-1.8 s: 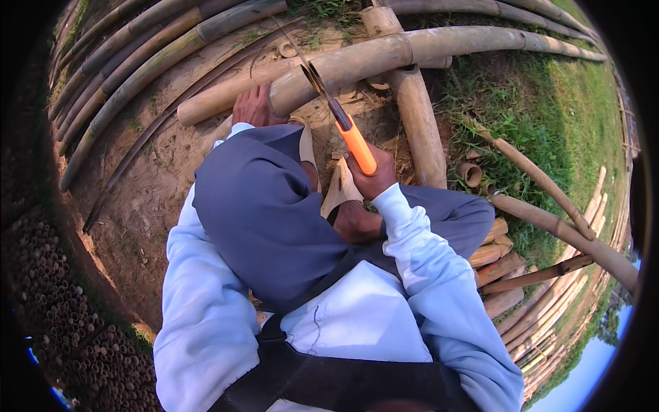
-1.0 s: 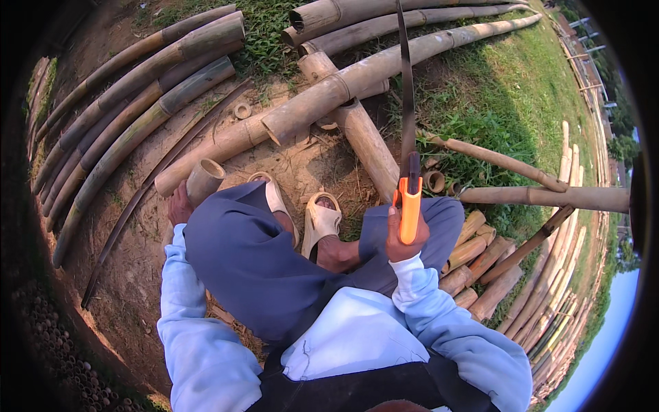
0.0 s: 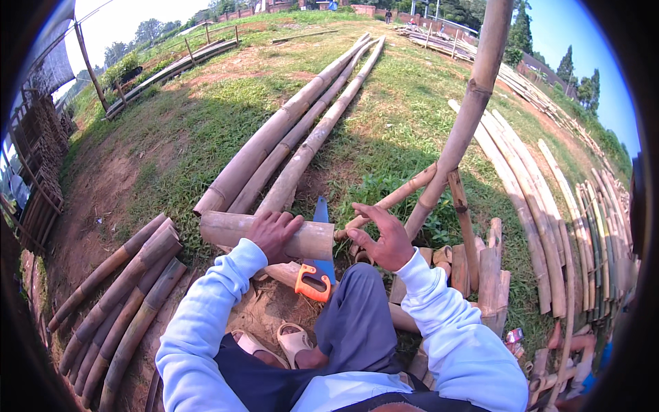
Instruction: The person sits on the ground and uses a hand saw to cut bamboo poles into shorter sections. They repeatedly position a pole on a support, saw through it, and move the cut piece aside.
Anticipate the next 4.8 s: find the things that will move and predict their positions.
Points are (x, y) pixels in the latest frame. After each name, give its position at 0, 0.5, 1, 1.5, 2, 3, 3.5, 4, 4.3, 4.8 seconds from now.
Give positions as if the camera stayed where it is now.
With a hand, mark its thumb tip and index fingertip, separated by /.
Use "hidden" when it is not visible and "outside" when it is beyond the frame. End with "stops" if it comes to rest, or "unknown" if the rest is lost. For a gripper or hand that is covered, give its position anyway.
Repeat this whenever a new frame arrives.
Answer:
short bamboo section: (268, 234) (422, 312) (469, 332) (509, 271) (500, 265) (508, 278) (508, 278) hidden hidden hidden
long thick bamboo pole: (314, 141) (314, 141) (314, 141) (314, 141) (314, 141) (314, 141) (314, 141) (314, 141) (262, 197) (274, 179)
left hand: (288, 258)/(300, 221) (431, 333)/(456, 324) (424, 332)/(460, 299) (351, 265)/(356, 225) (269, 254)/(267, 222) (277, 244)/(275, 215) (317, 300)/(299, 251) (218, 273)/(205, 261) (250, 282)/(229, 270) (252, 285)/(234, 274)
right hand: (352, 237)/(359, 208) (444, 348)/(453, 321) (466, 364)/(477, 352) (503, 291)/(523, 287) (504, 280)/(513, 290) (396, 251)/(395, 237) (309, 237)/(279, 247) (280, 224)/(278, 232) (260, 261)/(267, 276) (249, 266)/(253, 274)

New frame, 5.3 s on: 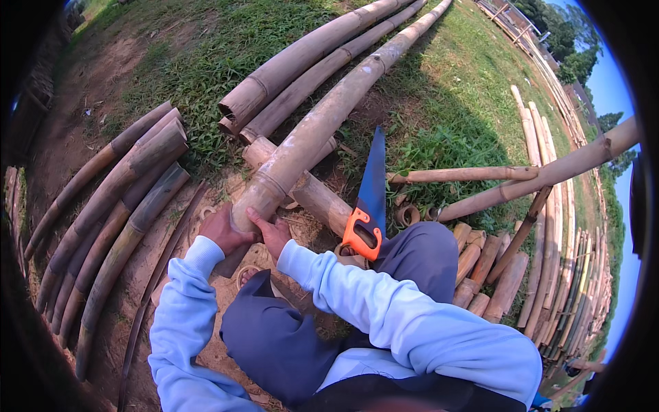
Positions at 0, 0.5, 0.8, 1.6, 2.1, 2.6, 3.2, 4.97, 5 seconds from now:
long thick bamboo pole: (329, 111) (290, 178) (277, 189) (319, 135) (300, 148) (270, 206) (290, 177) (222, 282) (222, 282)
left hand: (258, 240)/(230, 214) (198, 346)/(174, 314) (204, 344)/(179, 313) (284, 213)/(259, 197) (250, 250)/(225, 217) (195, 351)/(176, 314) (259, 235)/(230, 208) (176, 253)/(170, 249) (175, 253)/(171, 249)
right hand: (249, 211)/(253, 212) (232, 310)/(232, 306) (275, 249)/(272, 257) (285, 193)/(280, 197) (257, 223)/(245, 227) (216, 337)/(211, 332) (302, 204)/(276, 213) (235, 251)/(227, 245) (236, 248)/(229, 241)

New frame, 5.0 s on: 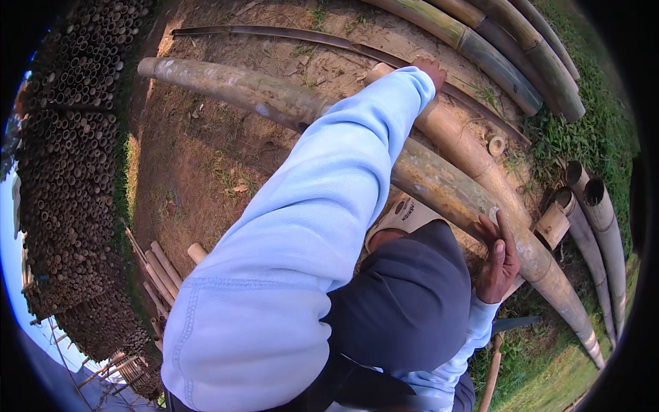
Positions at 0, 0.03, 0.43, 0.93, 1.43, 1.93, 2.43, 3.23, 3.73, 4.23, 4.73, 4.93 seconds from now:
long thick bamboo pole: (438, 183) (438, 183) (438, 183) (438, 183) (438, 183) (438, 183) (438, 183) (438, 183) (527, 255) (500, 237) (486, 186) (479, 177)
thin split bamboo strip: (371, 51) (371, 51) (405, 50) (369, 86) (342, 100) (347, 108) (380, 125) (466, 173) (485, 191) (440, 180) (377, 116) (367, 111)
left hand: (435, 86)/(435, 76) (434, 84)/(434, 76) (455, 79)/(463, 75) (440, 168)/(437, 114) (395, 158)/(375, 117) (398, 164)/(382, 124) (404, 164)/(396, 128) (472, 227)/(500, 178) (489, 242)/(505, 199) (441, 218)/(466, 177) (367, 147)/(404, 107) (382, 150)/(407, 111)
right hand: (502, 239)/(497, 210) (504, 238)/(500, 211) (528, 207)/(552, 186) (530, 243)/(539, 237) (541, 274)/(552, 267) (538, 277)/(555, 264) (533, 265)/(547, 249) (524, 250)/(549, 247) (531, 250)/(517, 228) (489, 229)/(474, 204) (420, 154)/(399, 135) (408, 177)/(396, 171)

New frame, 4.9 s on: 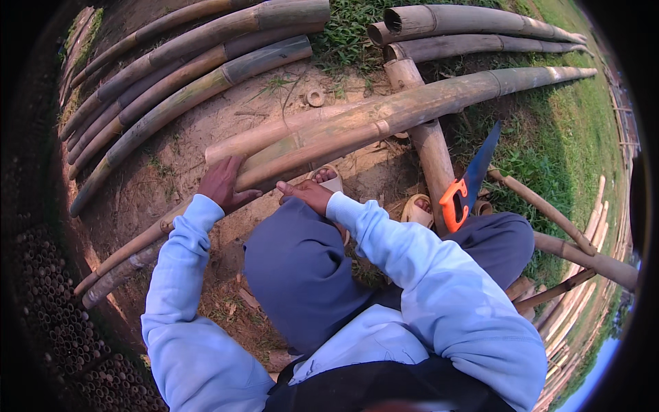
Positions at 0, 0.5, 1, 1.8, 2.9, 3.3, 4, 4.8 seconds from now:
hand saw with orange handle: (473, 178) (473, 178) (473, 178) (473, 178) (524, 217) (438, 176) (416, 178) (427, 213)
long thick bamboo pole: (329, 129) (371, 143) stops
thin split bamboo strip: (232, 185) (185, 226) (168, 260) (227, 210) (248, 189) (269, 177) (281, 171) (278, 166)
left hand: (256, 195)/(242, 159) (263, 186)/(242, 169) (252, 192)/(232, 176) (255, 178)/(241, 158) (276, 152)/(268, 121) (288, 160)/(283, 115) (299, 166)/(288, 120) (301, 167)/(291, 121)
right hand: (281, 190)/(283, 194) (355, 151)/(343, 133) (350, 144)/(333, 127) (393, 123)/(395, 100) (502, 259)/(500, 263) (439, 241)/(443, 227) (418, 234)/(421, 224) (429, 259)/(431, 245)

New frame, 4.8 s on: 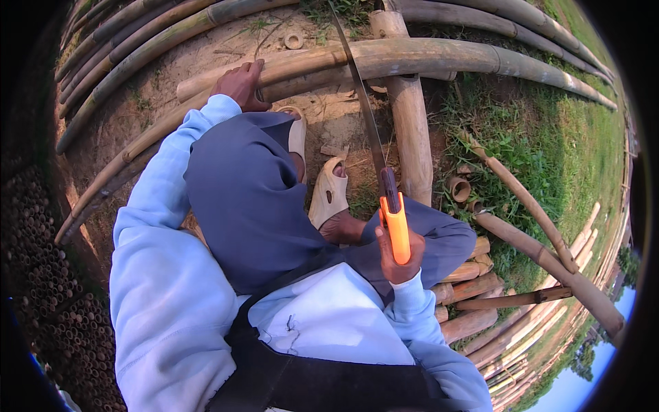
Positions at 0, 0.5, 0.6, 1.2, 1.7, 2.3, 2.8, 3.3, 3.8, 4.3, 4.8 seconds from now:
hand saw with orange handle: (380, 165) (382, 172) (374, 136) (370, 78) (365, 83) (379, 139) (381, 144) (378, 143) (376, 139) (373, 128) (371, 125)
thin split bamboo strip: (218, 91) (217, 92) (215, 92) (159, 106) (182, 76) stops
left hand: (263, 104)/(261, 59) (265, 106)/(262, 60) (266, 107)/(263, 60) (234, 58)/(222, 39) (242, 114)/(229, 75) stops
right hand: (377, 218)/(382, 203) (377, 218)/(381, 211) (373, 190)/(378, 187) (373, 140)/(375, 134) (367, 157)/(372, 154) (378, 208)/(382, 199) (380, 217)/(383, 207) (378, 215)/(380, 212) (378, 213)/(381, 212) (377, 205)/(381, 206) (374, 203)/(378, 201)

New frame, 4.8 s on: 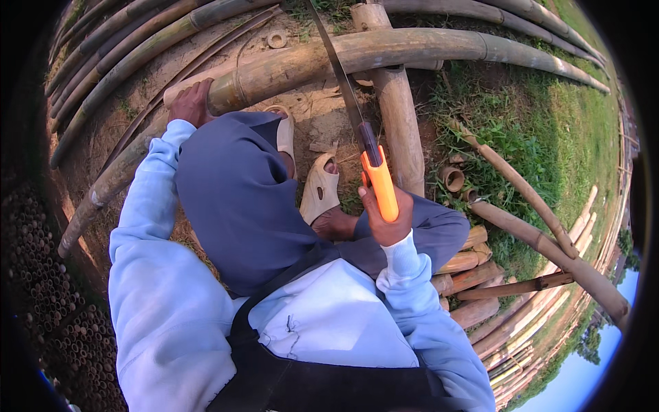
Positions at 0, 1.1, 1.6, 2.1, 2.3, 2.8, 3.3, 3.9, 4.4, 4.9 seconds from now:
hand saw with orange handle: (357, 119) (375, 177) (342, 74) (369, 149) (339, 67) (342, 72) (344, 72) (368, 156) (360, 132) (347, 87)
right hand: (364, 198)/(368, 195) (375, 236)/(378, 230) (349, 140)/(356, 139) (372, 207)/(375, 200) (353, 142)/(358, 146) (355, 151)/(362, 157) (354, 140)/(359, 138) (368, 217)/(373, 208) (363, 191)/(365, 185) (353, 158)/(356, 155)

